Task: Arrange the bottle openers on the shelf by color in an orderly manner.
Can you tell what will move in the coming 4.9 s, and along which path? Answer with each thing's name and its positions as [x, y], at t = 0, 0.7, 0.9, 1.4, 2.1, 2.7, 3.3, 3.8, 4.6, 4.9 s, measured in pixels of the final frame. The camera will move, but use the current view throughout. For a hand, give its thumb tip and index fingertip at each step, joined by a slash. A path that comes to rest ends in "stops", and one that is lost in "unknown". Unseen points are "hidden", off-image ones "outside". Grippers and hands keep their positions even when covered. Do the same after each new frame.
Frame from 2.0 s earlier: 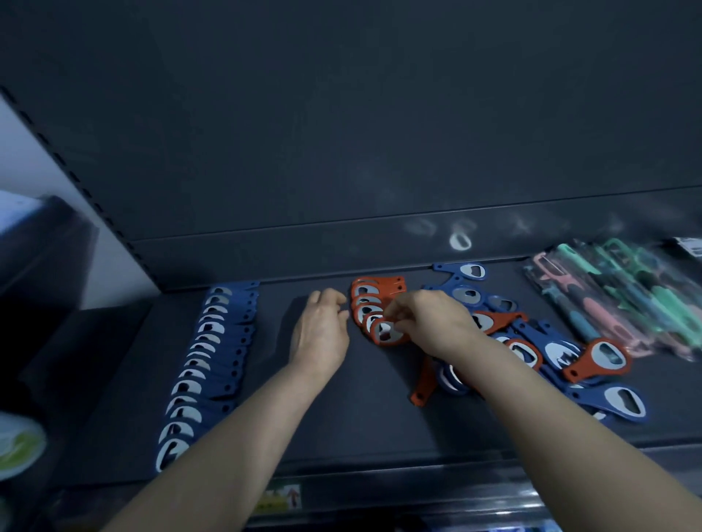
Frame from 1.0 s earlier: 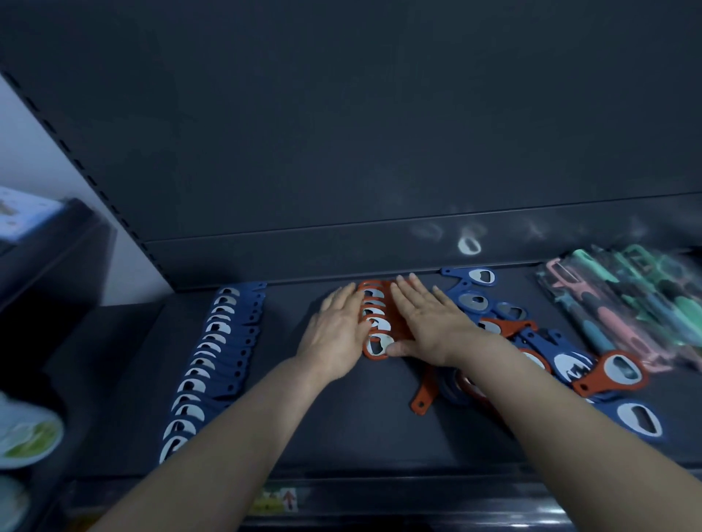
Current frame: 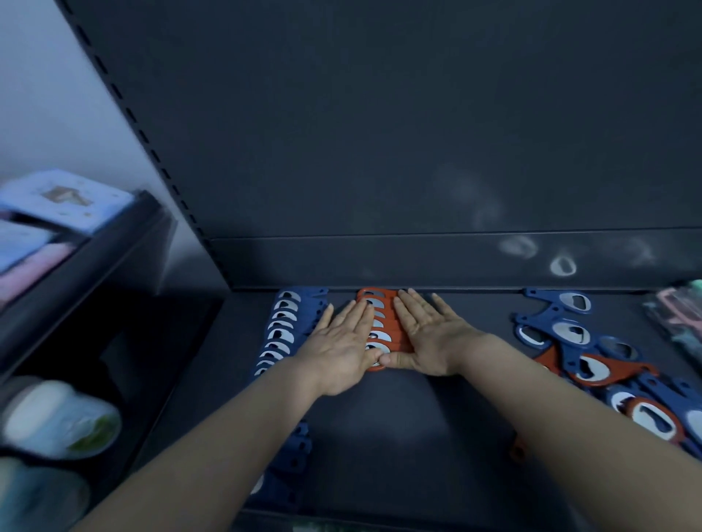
orange bottle opener: [611, 369] [611, 369] [543, 372] [522, 360] [381, 365] stops
orange bottle opener: hidden [597, 441] [597, 441] [594, 424] [441, 379] [380, 384] [377, 376] stops
orange bottle opener: [519, 448] [519, 448] [519, 448] [519, 448] [519, 448] [519, 448] [519, 448] [519, 448] [519, 435] [500, 448]
orange bottle opener: [653, 421] [653, 421] [653, 421] [653, 421] [653, 421] [653, 421] [653, 421] [639, 412] [619, 397] [584, 402]
left hand: [382, 345]/[369, 302] [518, 384]/[524, 382] [554, 387]/[552, 370] [538, 379]/[495, 350] [371, 369]/[371, 352] [355, 351]/[353, 330] [377, 403]/[367, 326] [466, 404]/[481, 388] [516, 419]/[529, 381] [504, 456]/[492, 409]
right hand: [380, 360]/[395, 296] [612, 384]/[581, 370] [630, 389]/[601, 370] [593, 428]/[596, 387] [447, 390]/[444, 369] [375, 374]/[378, 330] [375, 402]/[401, 323] [571, 407]/[543, 376] [617, 423]/[640, 380] [600, 416]/[589, 389]

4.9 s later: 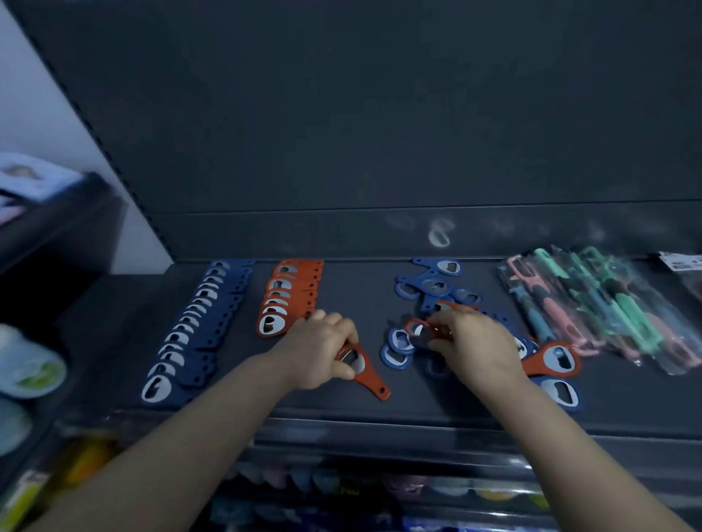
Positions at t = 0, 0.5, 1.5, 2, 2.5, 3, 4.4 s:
orange bottle opener: [360, 366] [283, 337] [278, 332] [278, 332] [278, 332] [278, 332] hidden
orange bottle opener: [426, 331] [326, 344] [276, 344] [274, 345] [274, 345] [274, 345] hidden
orange bottle opener: hidden [461, 335] [461, 335] [461, 335] [461, 335] [462, 339] [260, 358]
orange bottle opener: [552, 360] [552, 360] [552, 360] [549, 353] [545, 346] [511, 328] [283, 370]
left hand: [358, 368]/[356, 338] [266, 336]/[260, 329] [254, 308]/[261, 301] [401, 322]/[404, 313] [439, 321]/[450, 311] [444, 323]/[437, 320] [267, 346]/[262, 341]
right hand: [427, 336]/[426, 319] [333, 346]/[329, 331] [288, 333]/[291, 325] [498, 368]/[483, 354] [521, 352]/[564, 329] [530, 350]/[525, 321] [295, 375]/[287, 360]

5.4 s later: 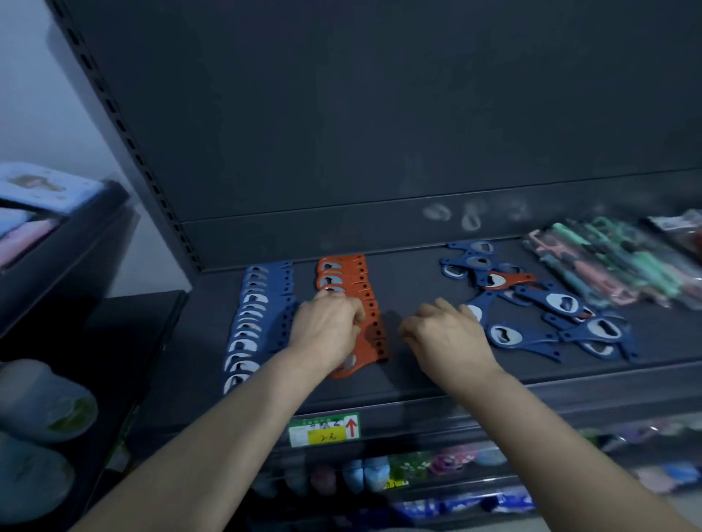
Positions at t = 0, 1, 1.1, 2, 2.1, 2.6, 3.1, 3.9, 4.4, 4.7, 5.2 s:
orange bottle opener: hidden hidden hidden [554, 315] [556, 310] [539, 265] [551, 278] [481, 292] [387, 337] [365, 371] [345, 387]
orange bottle opener: [506, 281] [506, 281] [506, 281] [506, 281] [506, 281] hidden hidden [441, 310] [351, 368] [343, 363] [349, 365]
left hand: [359, 319]/[364, 311] [526, 290]/[556, 274] [530, 290]/[549, 285] [541, 298]/[541, 282] [543, 299]/[537, 288] [535, 286]/[528, 282] [520, 286]/[513, 270] [446, 306]/[446, 299] [355, 365]/[349, 351] [342, 361]/[336, 336] [308, 356]/[316, 337]
right hand: [415, 348]/[411, 346] [587, 297]/[561, 278] [582, 300]/[553, 285] [571, 278]/[573, 277] [582, 275]/[579, 270] [548, 270]/[546, 262] [579, 278]/[565, 269] [497, 292]/[483, 282] [401, 337]/[395, 325] [380, 364]/[368, 357] [348, 374]/[347, 348]

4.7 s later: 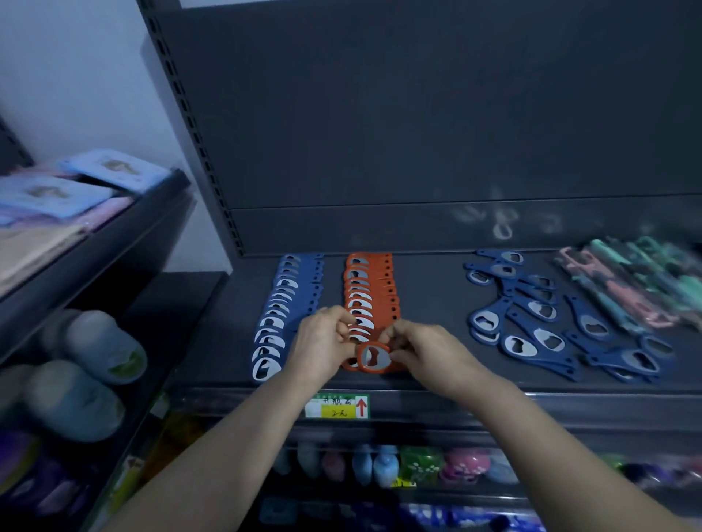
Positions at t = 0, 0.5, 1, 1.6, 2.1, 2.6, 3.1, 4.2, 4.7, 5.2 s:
orange bottle opener: [378, 358] [359, 370] [364, 358] stops
blue bottle opener: hidden hidden hidden hidden hidden [509, 282] [472, 288] [446, 268] [446, 261] [455, 259]
blue bottle opener: hidden hidden hidden hidden hidden [568, 273] [538, 271] [491, 265] [458, 266] [464, 262]
left hand: [359, 347]/[356, 323] [328, 338]/[337, 321] [346, 334]/[359, 313] [476, 288]/[482, 278] [497, 280]/[489, 258] [510, 285]/[496, 277] [468, 279]/[476, 268] [438, 270]/[440, 256] [442, 268]/[441, 256] [461, 272]/[455, 256]
right hand: [393, 352]/[382, 344] [362, 358]/[365, 335] [391, 342]/[391, 314] [540, 300]/[519, 295] [514, 268]/[504, 257] [572, 281]/[546, 265] [548, 278]/[528, 265] [504, 270]/[503, 270] [467, 269]/[465, 261] [507, 270]/[493, 266]

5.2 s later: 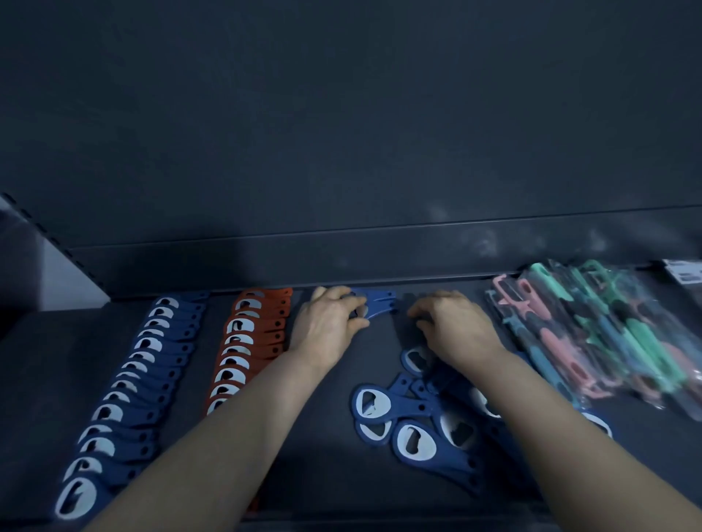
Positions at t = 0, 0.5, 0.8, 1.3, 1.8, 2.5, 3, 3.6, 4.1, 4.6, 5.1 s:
blue bottle opener: [376, 297] [376, 297] [376, 297] [376, 297] [376, 297] [376, 297] [376, 297] [376, 297] [376, 297] [359, 295] [347, 293]
blue bottle opener: [376, 308] [376, 308] [376, 308] [376, 308] [376, 308] [376, 308] [376, 308] [376, 308] [376, 308] [360, 308] [357, 305]
blue bottle opener: hidden [422, 343] [414, 339] [367, 321] stops
blue bottle opener: [415, 363] [449, 353] [445, 340] [411, 331] [363, 332] [368, 329] stops
blue bottle opener: [384, 405] [384, 405] [384, 405] [384, 405] [384, 405] [383, 406] [337, 367] [363, 340] [362, 341] [363, 342] [368, 338]
blue bottle opener: [376, 429] [376, 429] [376, 429] [376, 429] [376, 429] [376, 429] [379, 412] [376, 363] [364, 357] [363, 359] [370, 350]
left hand: [368, 318]/[365, 294] [430, 354]/[406, 326] [415, 348]/[403, 320] [366, 335]/[355, 292] [324, 334]/[328, 302] [379, 430]/[379, 379] [327, 374]/[325, 360] [353, 345]/[343, 326] [329, 333]/[335, 323] [374, 370]/[351, 315] [365, 345]/[358, 302]
right hand: [421, 317]/[408, 309] [461, 354]/[466, 318] [436, 356]/[460, 326] [432, 345]/[419, 320] [373, 330]/[360, 314] [416, 364]/[401, 356] [391, 394]/[375, 370] [394, 378]/[388, 358] [376, 356]/[365, 330] [360, 332]/[382, 293] [387, 318]/[385, 292]

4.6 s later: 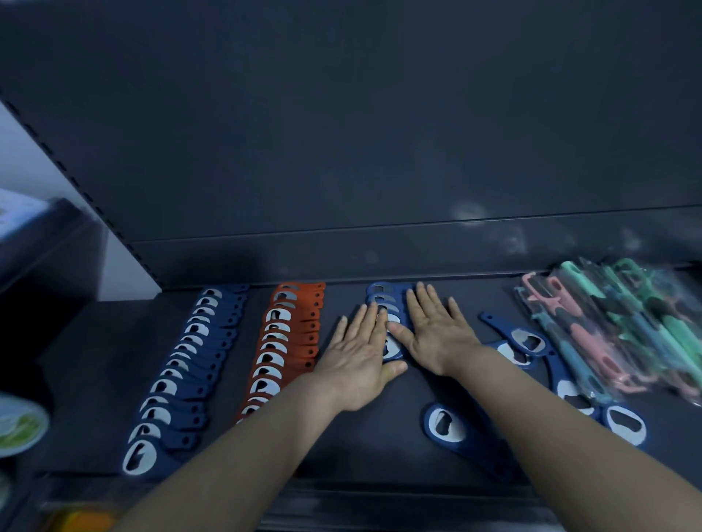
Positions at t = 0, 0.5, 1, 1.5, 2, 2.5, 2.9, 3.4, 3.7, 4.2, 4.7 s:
blue bottle opener: [393, 310] [395, 309] [378, 305] stops
blue bottle opener: [395, 320] [397, 319] [379, 315] stops
blue bottle opener: [393, 332] [397, 329] [378, 325] stops
blue bottle opener: [393, 349] [399, 340] [376, 339] stops
blue bottle opener: [521, 338] [521, 338] [521, 338] [474, 318] [479, 317] [468, 329] [380, 352] [374, 345] stops
blue bottle opener: hidden hidden hidden [502, 332] [522, 312] [520, 327] [435, 340] [375, 373] [366, 375] [397, 391] [397, 391]
left hand: [403, 358]/[381, 306] [395, 333]/[388, 294] [480, 343]/[504, 331] [457, 323]/[471, 303] [482, 320]/[462, 302] [472, 343]/[465, 314] [378, 370]/[379, 334] [338, 355]/[352, 320] [336, 357]/[348, 334] [411, 376]/[417, 356] [442, 454]/[444, 398]
right hand: [390, 322]/[411, 288] [417, 309]/[414, 286] [542, 352]/[503, 330] [514, 324]/[483, 303] [512, 312]/[509, 302] [527, 338]/[511, 312] [447, 346]/[442, 328] [391, 367]/[383, 347] [384, 354]/[377, 344] [483, 369]/[460, 359] [491, 389]/[476, 378]

